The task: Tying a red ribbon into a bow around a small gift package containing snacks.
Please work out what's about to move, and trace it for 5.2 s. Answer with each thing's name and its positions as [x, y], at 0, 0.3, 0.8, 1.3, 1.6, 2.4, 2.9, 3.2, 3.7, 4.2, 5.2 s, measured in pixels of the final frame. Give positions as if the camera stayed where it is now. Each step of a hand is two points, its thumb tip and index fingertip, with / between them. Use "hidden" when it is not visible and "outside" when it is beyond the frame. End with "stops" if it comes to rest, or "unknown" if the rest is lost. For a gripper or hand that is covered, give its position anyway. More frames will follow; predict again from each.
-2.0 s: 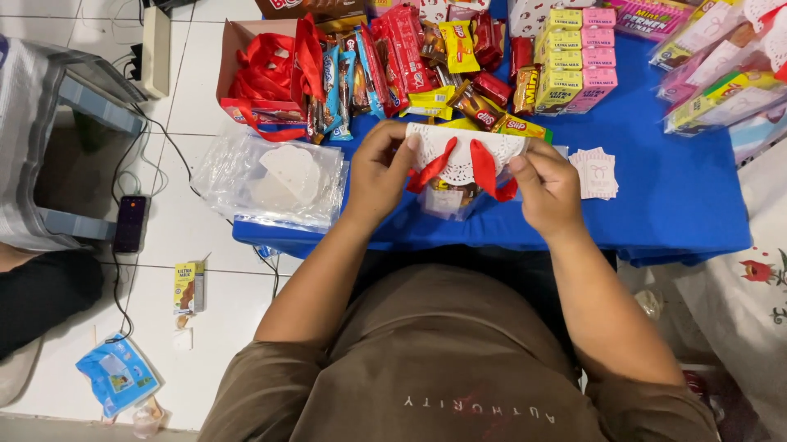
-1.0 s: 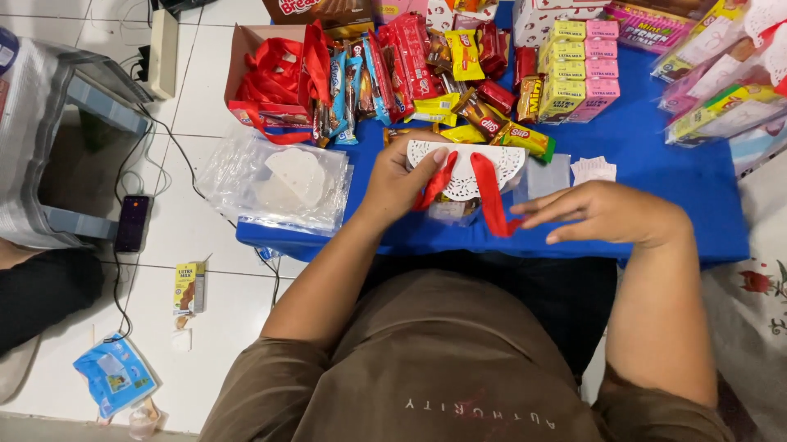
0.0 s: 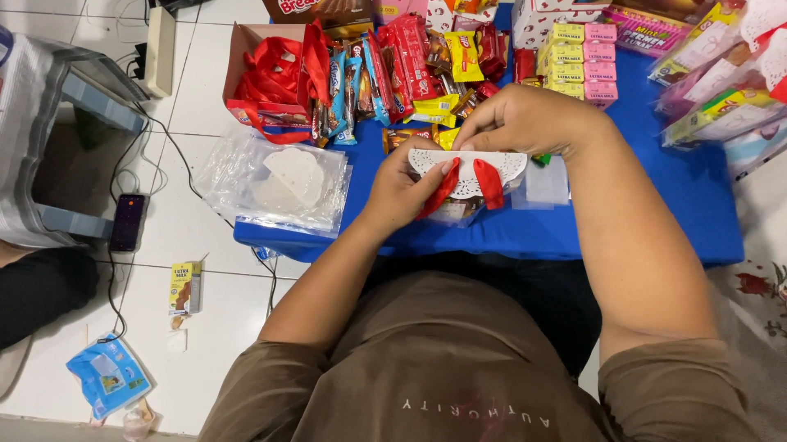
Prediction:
clear snack gift bag with white doily top: [465, 182] [465, 180] [466, 176] [450, 139] [447, 131] [445, 133] stops
red satin ribbon: [467, 174] [469, 173] [469, 170] [450, 143] [450, 138] [446, 157] [450, 158] [449, 177] stops
left hand: [448, 162]/[444, 154] [448, 159]/[445, 151] [447, 156]/[442, 144] [428, 121]/[429, 119] [431, 120]/[428, 115] [435, 127]/[418, 107] [424, 202]/[424, 196] [434, 214]/[438, 207] [445, 211]/[448, 206] [443, 209]/[445, 198] [450, 192]/[447, 204]
right hand: [466, 148]/[453, 142] [468, 147]/[448, 140] [470, 132]/[459, 125] [488, 137]/[489, 131] [512, 113]/[518, 110] [457, 198]/[462, 196] [468, 202]/[478, 206] [466, 205]/[468, 206] [472, 198]/[465, 194] [456, 191]/[461, 188] [461, 210]/[462, 207]

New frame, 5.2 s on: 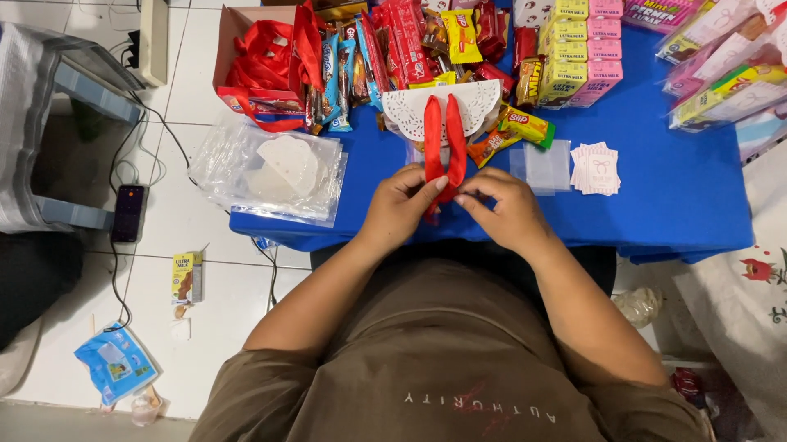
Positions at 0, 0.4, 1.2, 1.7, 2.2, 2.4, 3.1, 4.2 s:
red satin ribbon: [445, 160] [446, 157] [443, 159] [448, 157] [452, 163] [443, 134] [444, 119] [440, 108]
left hand: [444, 179]/[443, 192] [448, 185]/[443, 189] [444, 179]/[451, 173] [445, 177]/[452, 173] [444, 197]/[431, 182] [441, 209]/[427, 208] [441, 181]/[445, 171] [433, 161]/[441, 161]
right hand: [457, 198]/[458, 194] [447, 175]/[449, 168] [471, 164]/[465, 158] [453, 184]/[461, 176] [462, 151]/[480, 150] [447, 107]/[465, 105] [453, 89]/[431, 39] [440, 85]/[420, 73]

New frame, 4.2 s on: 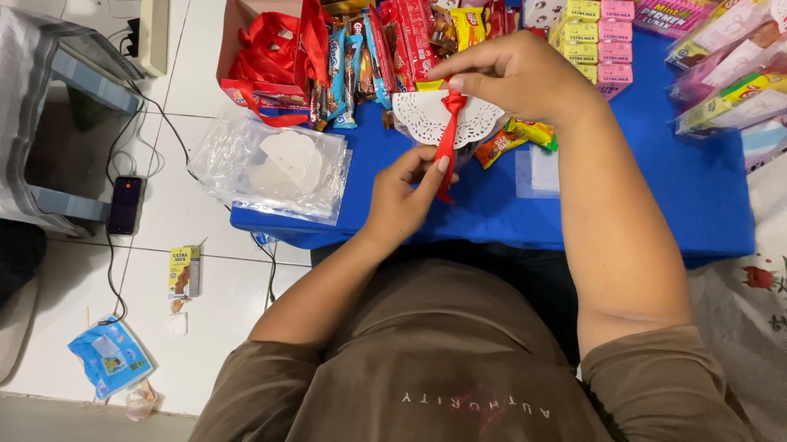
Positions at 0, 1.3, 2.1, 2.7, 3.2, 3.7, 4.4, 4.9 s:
red satin ribbon: [453, 108] [452, 106] [480, 112] [477, 113] [463, 110] [454, 113] stops
left hand: [444, 162]/[451, 161] [430, 159]/[447, 151] [467, 106]/[460, 103] [463, 107]/[459, 109] [446, 90]/[446, 80] [464, 131]/[467, 149] [456, 112]/[474, 124] [457, 112]/[480, 122]
right hand: [454, 84]/[433, 71] [493, 86]/[486, 78] [499, 114]/[490, 119] [468, 114]/[482, 106] [476, 107]/[476, 101] [475, 107]/[474, 101] [521, 66]/[517, 49] [478, 92]/[453, 74]

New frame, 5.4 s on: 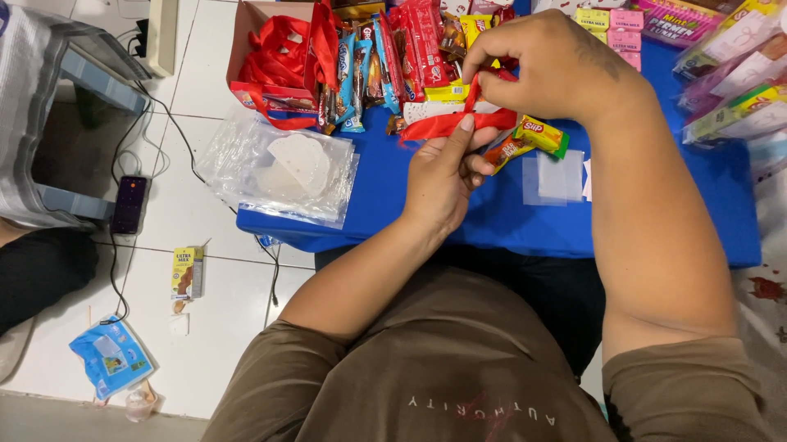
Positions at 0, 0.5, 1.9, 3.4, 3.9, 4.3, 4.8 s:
red satin ribbon: [467, 119] [474, 115] [473, 133] [476, 133] [478, 131] [462, 119] [482, 141]
left hand: [468, 119]/[490, 132] [468, 120]/[491, 131] [477, 115]/[491, 124] [470, 132]/[481, 122] stops
right hand: [487, 79]/[470, 76] [504, 99]/[485, 69] [479, 200]/[468, 190] [550, 125]/[513, 103] [514, 92]/[475, 94] [472, 119]/[473, 94] [484, 200]/[473, 196]

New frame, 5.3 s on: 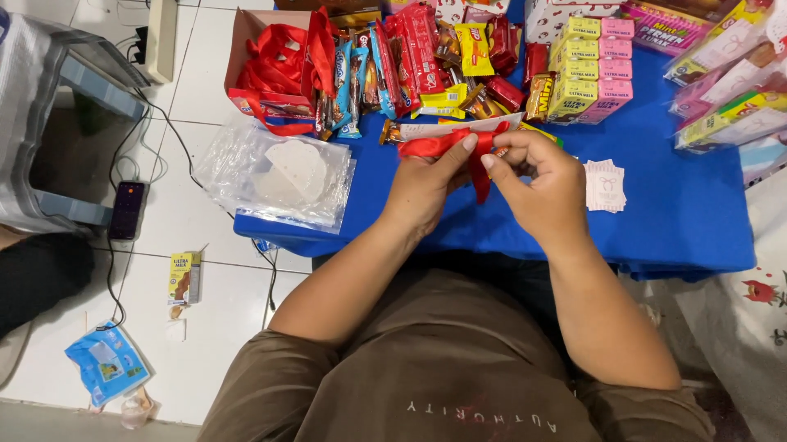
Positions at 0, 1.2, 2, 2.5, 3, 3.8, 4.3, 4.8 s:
red satin ribbon: [476, 146] [463, 139] [461, 136] [465, 132] stops
left hand: [480, 136]/[480, 130] [466, 138]/[480, 139] [451, 172]/[460, 169] [464, 146]/[462, 139] [457, 134]/[464, 137] stops
right hand: [488, 155]/[494, 142] [473, 135]/[486, 145] [481, 132]/[492, 140] [481, 132]/[490, 134] [485, 127]/[486, 130] [482, 131]/[484, 128] stops

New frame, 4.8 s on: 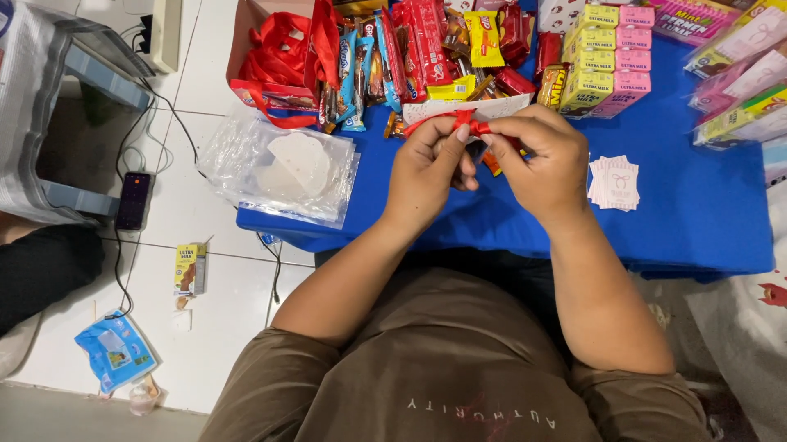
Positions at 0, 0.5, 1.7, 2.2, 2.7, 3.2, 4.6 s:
left hand: [463, 129]/[472, 130] [453, 143]/[470, 131] [444, 143]/[463, 134] [439, 135]/[467, 126] [455, 134]/[465, 121] stops
right hand: [487, 128]/[485, 124] [488, 131]/[477, 124] [484, 137]/[479, 127] [481, 140]/[474, 129] [482, 138]/[473, 126] [482, 137]/[474, 124] [479, 148]/[471, 130]

